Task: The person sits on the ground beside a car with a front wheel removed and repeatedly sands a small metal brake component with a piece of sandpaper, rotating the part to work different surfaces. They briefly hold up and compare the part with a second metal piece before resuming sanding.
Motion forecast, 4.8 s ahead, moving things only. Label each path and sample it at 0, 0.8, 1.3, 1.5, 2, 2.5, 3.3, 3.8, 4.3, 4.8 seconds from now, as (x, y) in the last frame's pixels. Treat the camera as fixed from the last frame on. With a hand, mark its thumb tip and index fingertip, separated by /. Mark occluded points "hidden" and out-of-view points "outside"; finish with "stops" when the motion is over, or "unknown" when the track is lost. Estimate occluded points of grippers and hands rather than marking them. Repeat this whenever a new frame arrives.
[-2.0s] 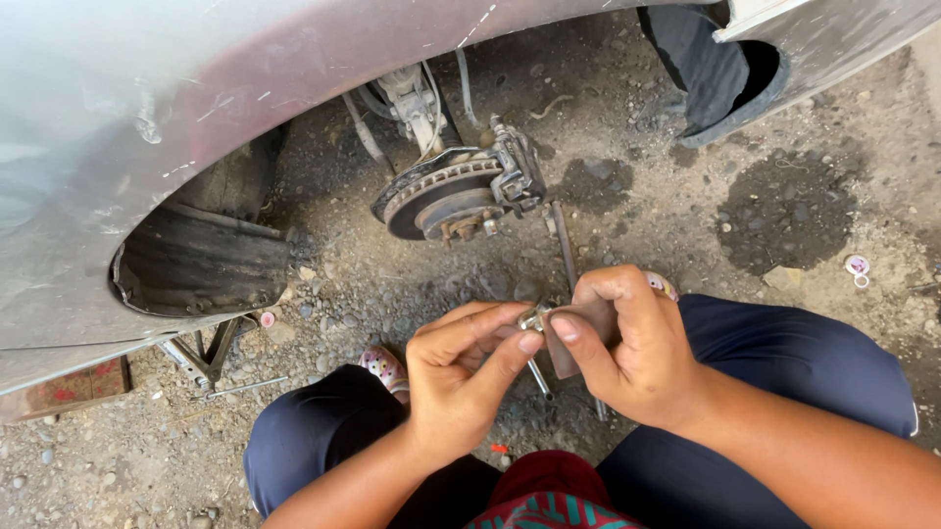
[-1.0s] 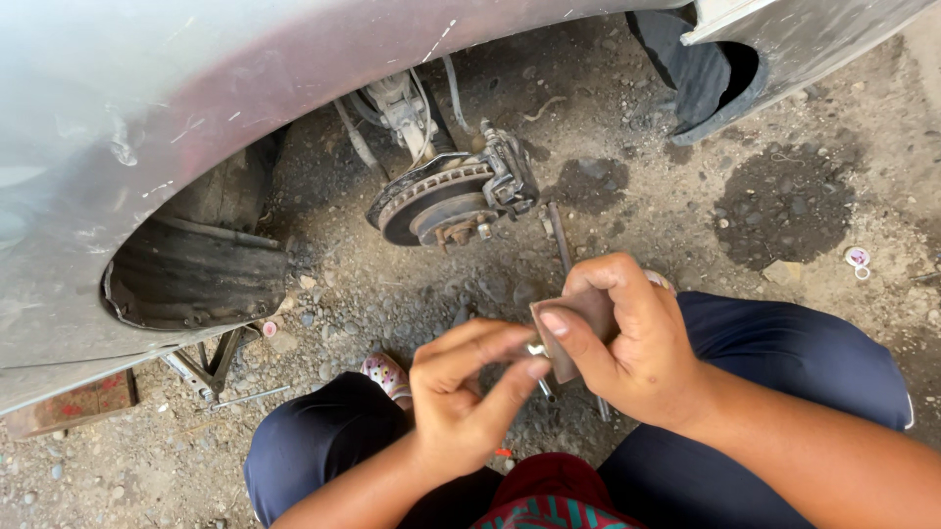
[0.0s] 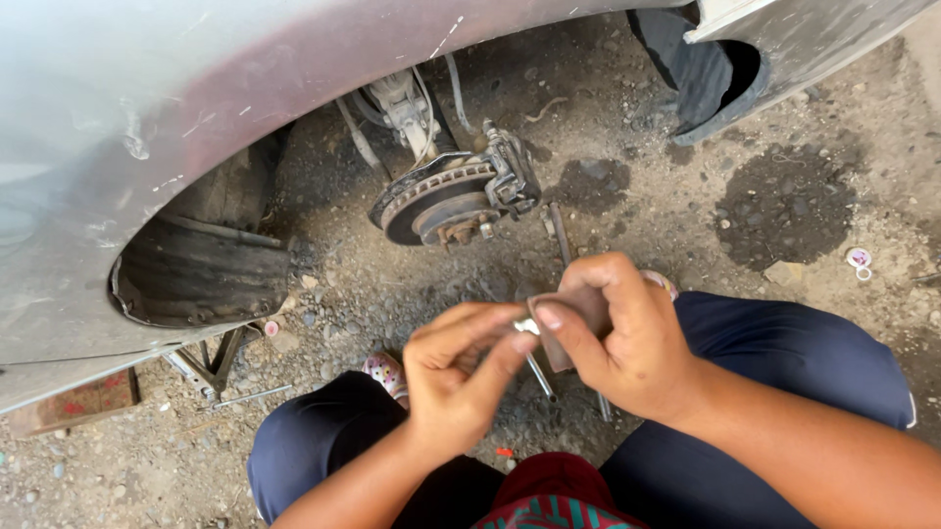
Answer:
brown folded sandpaper: (570, 320) (565, 331) (584, 298) (636, 238) (594, 289) (621, 247) (606, 296) (579, 324) (600, 303) (602, 297)
chrome lug nut: (526, 326) (520, 306) (553, 347) (547, 348) (556, 344) (591, 380) (523, 313) (525, 309) (528, 316) (539, 329)
left hand: (530, 346)/(528, 314) (516, 332)/(514, 300) (544, 363)/(539, 332) (537, 369)/(529, 333) (552, 367)/(548, 337) (567, 384)/(576, 354) (506, 327)/(514, 293) (516, 328)/(526, 296) (524, 340)/(527, 308) (530, 353)/(533, 321)
right hand: (548, 310)/(571, 289) (538, 322)/(560, 302) (565, 274)/(584, 263) (626, 206)/(643, 204) (572, 265)/(600, 251) (596, 223)/(630, 216) (592, 265)/(614, 253) (553, 316)/(574, 299) (581, 281)/(604, 269) (577, 281)/(605, 264)

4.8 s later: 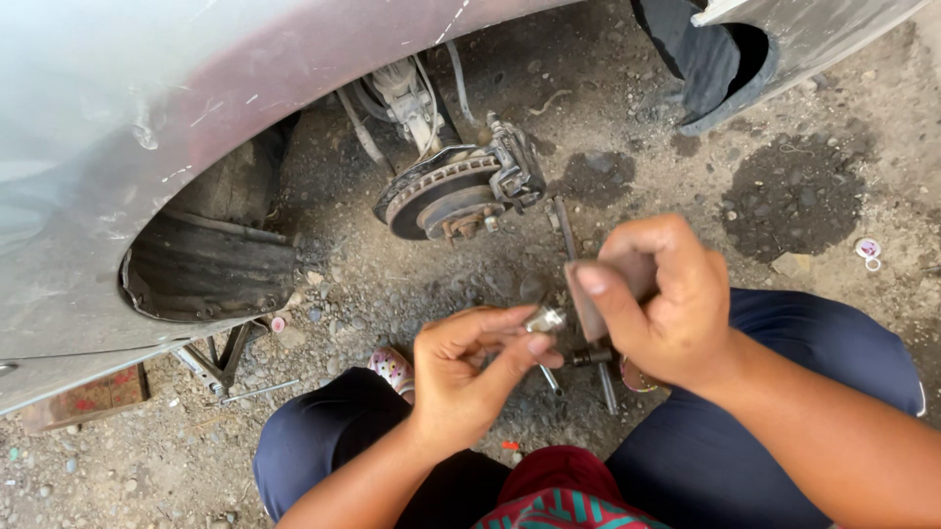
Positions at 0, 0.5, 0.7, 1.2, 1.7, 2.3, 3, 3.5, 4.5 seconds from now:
brown folded sandpaper: (609, 288) (619, 281) (595, 293) (634, 264) (580, 281) (503, 362) stops
chrome lug nut: (545, 320) (554, 322) (559, 331) (551, 326) (535, 288) (458, 225) (445, 244) stops
left hand: (537, 344)/(539, 313) (544, 343)/(549, 310) (550, 353)/(556, 320) (543, 348)/(547, 312) (528, 304)/(525, 274) (457, 240)/(448, 212) (441, 261)/(433, 231) stops
right hand: (584, 272)/(612, 254) (593, 262)/(620, 247) (565, 274)/(591, 260) (588, 248)/(615, 238) (555, 265)/(574, 244) (513, 221)/(518, 229) (498, 213)/(485, 231) (493, 225)/(488, 232) (489, 218)/(476, 226)

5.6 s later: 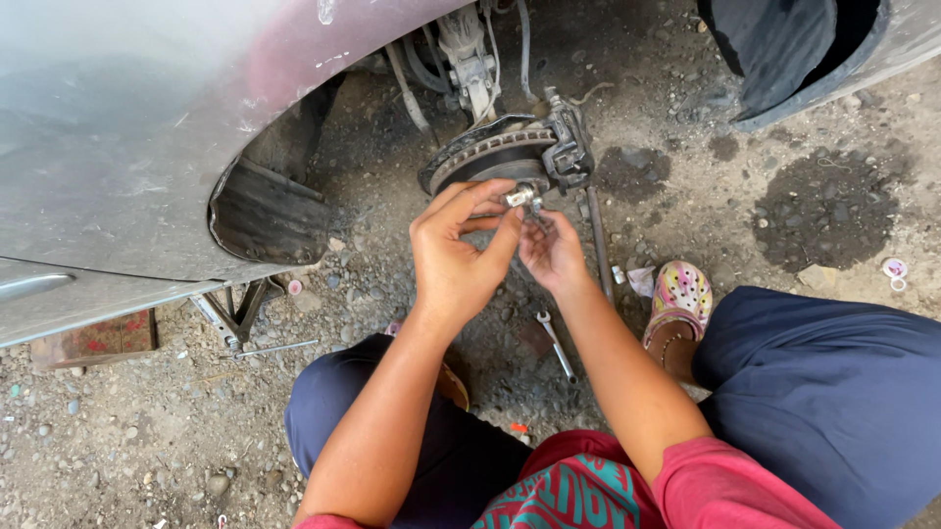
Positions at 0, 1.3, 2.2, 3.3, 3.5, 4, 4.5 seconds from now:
chrome lug nut: (519, 197) (487, 253) (498, 221) (585, 257) (591, 260) (596, 259) (600, 260)
left hand: (514, 210)/(512, 180) (484, 269)/(479, 240) (492, 237)/(488, 211) (580, 275)/(576, 245) (580, 278)/(579, 247) (586, 277)/(585, 246) (591, 279)/(593, 251)
right hand: (544, 195)/(527, 204) (572, 230)/(573, 210) (556, 212)/(565, 204) (645, 230)/(632, 214) (657, 238)/(642, 226) (653, 224)/(633, 216) (653, 235)/(631, 228)

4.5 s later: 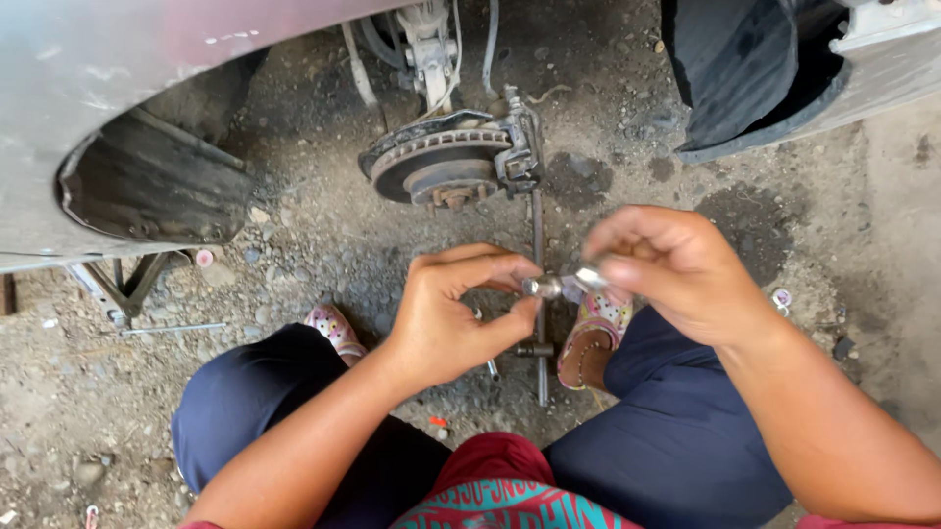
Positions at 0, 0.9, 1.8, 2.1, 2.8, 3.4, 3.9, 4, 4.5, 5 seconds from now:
chrome lug nut: (541, 287) (549, 287) (547, 285) (532, 275) (538, 283) (522, 305) (529, 335) (531, 322) (539, 317) (538, 311)
chrome lug nut: (590, 278) (572, 274) (572, 261) (597, 262) (571, 284) (590, 252) (608, 261) (612, 273) (605, 287) (597, 307)
left hand: (530, 305)/(535, 276) (537, 299)/(540, 267) (532, 302)/(538, 272) (505, 274)/(531, 252) (512, 281)/(547, 258) (502, 321)/(518, 285) (509, 348)/(522, 315) (512, 342)/(522, 305) (521, 336)/(526, 298) (522, 327)/(526, 297)
right hand: (597, 271)/(576, 259) (607, 274)/(594, 265) (594, 270)/(586, 253) (624, 262)/(613, 243) (595, 275)/(569, 256) (618, 253)/(590, 229) (630, 258)/(607, 234) (635, 266)/(610, 242) (633, 286)/(613, 262) (628, 303)/(612, 282)

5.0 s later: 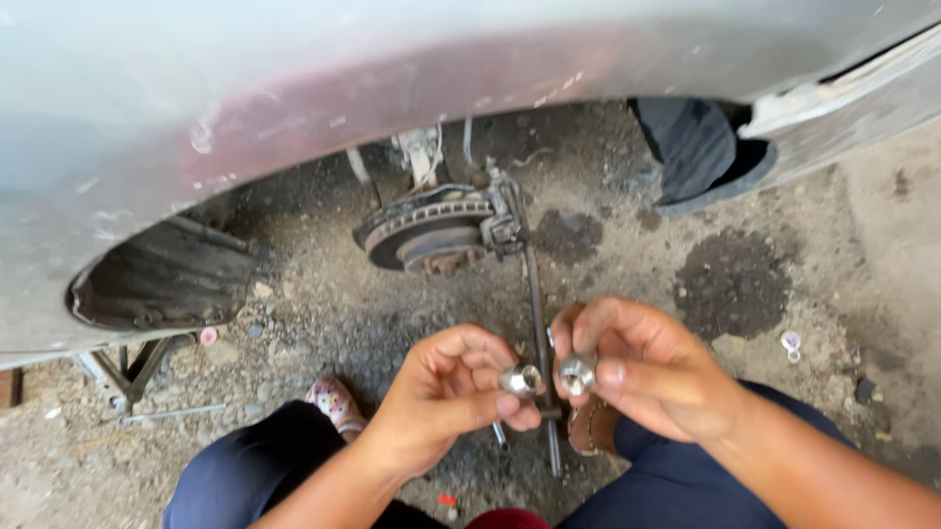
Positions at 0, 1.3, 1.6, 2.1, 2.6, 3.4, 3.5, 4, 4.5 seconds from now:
chrome lug nut: (522, 381) (533, 348) (526, 353) (524, 352) (518, 343) (524, 336) (531, 341) (530, 345) (525, 328)
chrome lug nut: (576, 375) (574, 352) (541, 353) (547, 352) (531, 330) (573, 317) (591, 313) (556, 333) (568, 312)
left hand: (508, 398)/(509, 368) (530, 371)/(523, 345) (523, 374)/(521, 348) (521, 369)/(519, 345) (508, 362)/(506, 334) (515, 360)/(514, 330) (516, 364)/(515, 331) (521, 363)/(519, 328) (508, 350)/(516, 322)
right hand: (605, 370)/(589, 349) (583, 352)/(567, 330) (575, 367)/(563, 341) (570, 365)/(567, 342) (561, 342)/(566, 320) (589, 326)/(581, 291) (583, 343)/(572, 312) (575, 346)/(560, 311) (578, 335)/(570, 297)

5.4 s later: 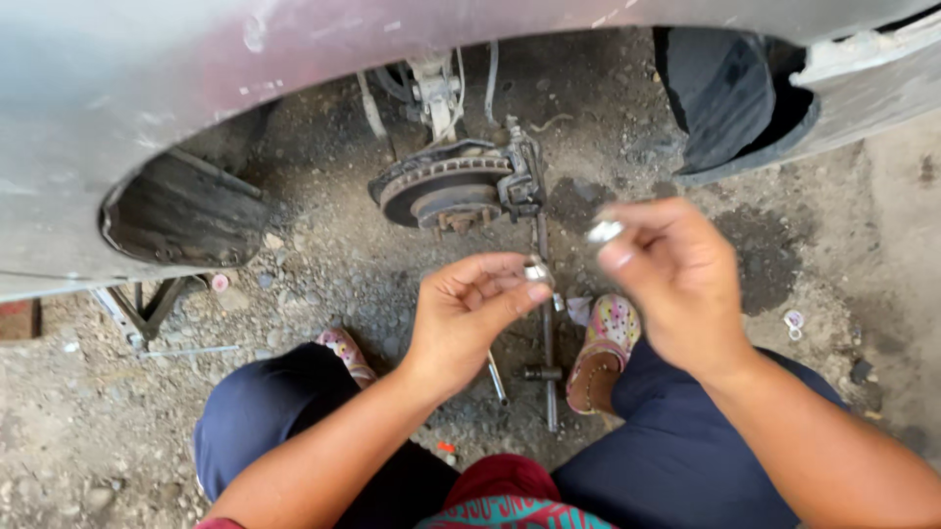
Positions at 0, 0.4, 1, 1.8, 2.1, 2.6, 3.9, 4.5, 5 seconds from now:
chrome lug nut: (537, 272) (501, 250) (531, 311) (514, 282) (511, 283) (504, 275) (500, 271) (493, 291) (490, 307)
chrome lug nut: (604, 232) (600, 243) (593, 319) (614, 228) (592, 264) (755, 333) (579, 250) (548, 244) (552, 309)
left hand: (531, 300)/(529, 269) (498, 278)/(495, 250) (526, 325)/(518, 289) (507, 297)/(499, 266) (504, 298)/(496, 267) (504, 293)/(495, 257) (500, 288)/(485, 248) (486, 313)/(486, 268) (488, 334)/(481, 289)
right hand: (600, 252)/(600, 219) (623, 251)/(587, 230) (617, 318)/(585, 299) (640, 227)/(613, 211) (607, 263)/(586, 246) (762, 303)/(746, 302) (588, 267)/(583, 231) (553, 263)/(558, 234) (561, 324)/(573, 299)

